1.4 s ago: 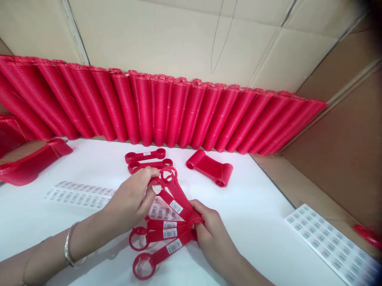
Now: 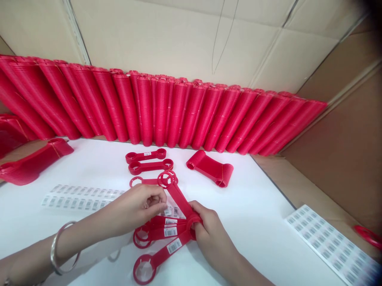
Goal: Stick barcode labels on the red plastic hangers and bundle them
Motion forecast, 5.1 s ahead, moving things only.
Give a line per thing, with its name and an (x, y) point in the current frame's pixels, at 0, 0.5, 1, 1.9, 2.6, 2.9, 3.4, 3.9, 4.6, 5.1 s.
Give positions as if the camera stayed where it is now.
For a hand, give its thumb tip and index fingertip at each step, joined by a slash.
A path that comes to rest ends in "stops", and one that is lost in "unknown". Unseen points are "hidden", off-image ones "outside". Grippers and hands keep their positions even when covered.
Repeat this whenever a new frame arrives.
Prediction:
bunch of red plastic hangers with barcode labels: (171, 224) (170, 229) (169, 230) (169, 230) (170, 225) (169, 226) (169, 228) (169, 232) (167, 236) (166, 235)
left hand: (166, 203)/(161, 212) (177, 199)/(171, 211) (176, 200)/(171, 211) (165, 188)/(167, 179) (151, 191)/(152, 195) (151, 197)/(150, 203) (170, 202)/(164, 212) (178, 203)/(171, 213) (179, 210)/(166, 210) (167, 186)/(164, 178)
right hand: (195, 226)/(181, 221) (193, 230)/(177, 223) (193, 230)/(182, 227) (193, 229)/(174, 218) (192, 226)/(177, 216) (192, 227)/(177, 219) (193, 228)/(178, 221) (192, 231)/(180, 226) (193, 236)/(179, 232) (191, 236)/(170, 226)

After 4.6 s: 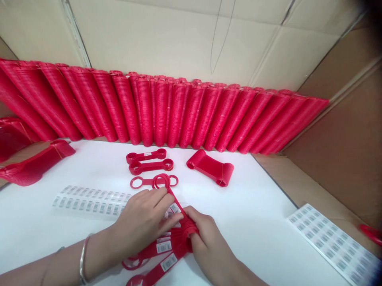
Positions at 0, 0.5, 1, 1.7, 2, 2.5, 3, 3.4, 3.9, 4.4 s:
bunch of red plastic hangers with barcode labels: (167, 236) (166, 235) (169, 228) (169, 228) (169, 229) (169, 228) (168, 233) (167, 236) (166, 238) (165, 241)
left hand: (178, 210)/(167, 210) (167, 186)/(164, 178) (154, 182)/(160, 183) (151, 199)/(151, 203) (152, 204)/(147, 212) (156, 205)/(148, 212) (179, 206)/(169, 217) (180, 205)/(171, 215) (178, 213)/(167, 205) (171, 196)/(167, 179)
right hand: (193, 235)/(179, 232) (191, 236)/(170, 226) (194, 229)/(176, 219) (192, 229)/(174, 217) (192, 228)/(174, 219) (193, 229)/(177, 221) (192, 231)/(178, 227) (194, 236)/(179, 233) (194, 238)/(178, 233) (191, 236)/(175, 234)

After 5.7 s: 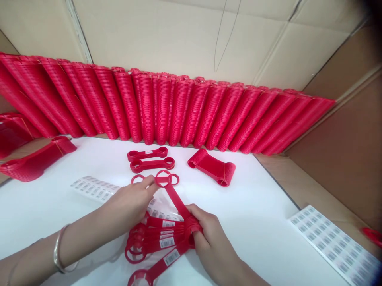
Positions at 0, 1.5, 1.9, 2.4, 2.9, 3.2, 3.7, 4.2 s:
bunch of red plastic hangers with barcode labels: (168, 230) (167, 236) (165, 240) (163, 245) (166, 249) (165, 261) (156, 266) (139, 154)
long strip of barcode labels: (116, 195) (123, 206) stops
left hand: (149, 196)/(156, 198) (179, 201)/(171, 211) (178, 213)/(170, 203) (176, 205)/(167, 180) (156, 227)/(145, 229) outside/(154, 256) (142, 282)/(147, 268) (135, 159)/(137, 159)
right hand: (192, 230)/(175, 223) (193, 235)/(174, 229) (194, 240)/(176, 232) (193, 244)/(171, 236) (200, 255)/(180, 235) (203, 263)/(188, 238) (172, 284)/(166, 277) (152, 155)/(150, 155)

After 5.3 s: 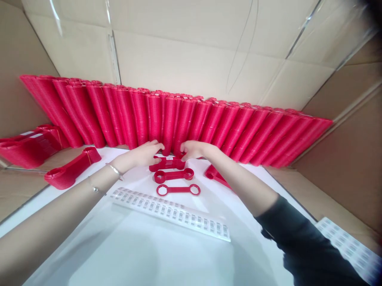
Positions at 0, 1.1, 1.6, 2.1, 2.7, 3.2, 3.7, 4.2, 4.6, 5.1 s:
bundle of red plastic hangers: (174, 176) (173, 166) (170, 165) (172, 172) (175, 183) (177, 185) (178, 182) (176, 185) (177, 188) (176, 189)
single red plastic hanger: (178, 190) (178, 190) (178, 190) (191, 164) (179, 172) hidden hidden hidden hidden hidden
thin rubber band: hidden (192, 168) (195, 171) (194, 179) stops
left hand: (162, 160)/(165, 154) (174, 173)/(173, 174) (178, 172)/(176, 171) (172, 178)/(168, 182) (172, 179)/(170, 181) (170, 187)/(170, 187) (170, 183)/(175, 180) (171, 178)/(171, 180) (176, 176)/(171, 176) (166, 190)/(169, 189)
right hand: (184, 164)/(183, 161) (190, 171)/(189, 170) (196, 165)/(193, 167) (202, 172)/(200, 173) (191, 176)/(183, 174) (189, 184)/(185, 189) (188, 179)/(182, 179) (186, 189)/(187, 182) (186, 180)/(185, 180) (182, 200)/(190, 200)

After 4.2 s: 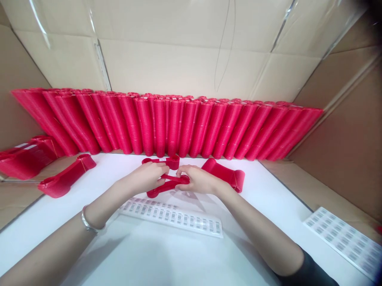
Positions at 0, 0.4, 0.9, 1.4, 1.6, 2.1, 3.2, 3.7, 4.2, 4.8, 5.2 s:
bundle of red plastic hangers: (168, 185) (168, 188) (169, 190) (170, 184) (170, 185) (170, 178) (188, 193) (187, 195) (187, 195) (186, 197) (185, 198)
long strip of barcode labels: (168, 216) (168, 216) (168, 216) (168, 216) (168, 216) (168, 216) (160, 213) (154, 219) (158, 217) stops
left hand: (162, 179)/(163, 181) (166, 177)/(162, 177) (157, 191)/(161, 190) (158, 189)/(156, 190) (154, 192)/(157, 192) (155, 184)/(158, 183) (167, 191)/(167, 193) (178, 215)/(181, 214) (188, 199)/(183, 206) (188, 197)/(182, 204) (186, 203)/(180, 198)
right hand: (177, 188)/(178, 181) (176, 179)/(176, 180) (174, 200)/(182, 199) (180, 186)/(178, 186) (180, 189)/(179, 189) (182, 186)/(181, 182) (200, 224)/(192, 220) (200, 224)/(194, 218) (198, 220)/(195, 218) (198, 221)/(196, 220) (200, 223)/(195, 220)

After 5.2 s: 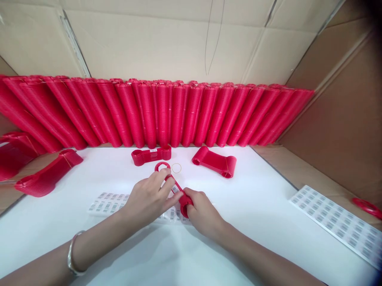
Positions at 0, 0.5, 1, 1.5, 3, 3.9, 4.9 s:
bundle of red plastic hangers: (175, 187) (173, 188) (174, 193) (172, 198) stops
left hand: (176, 191)/(170, 188) (166, 173)/(166, 168) (161, 194)/(160, 201) (163, 205)/(164, 204) (173, 186)/(172, 194) (163, 174)/(164, 170) (158, 199)/(159, 201)
right hand: (191, 209)/(186, 207) (190, 210)/(184, 208) (193, 204)/(181, 197) (193, 209)/(180, 203) stops

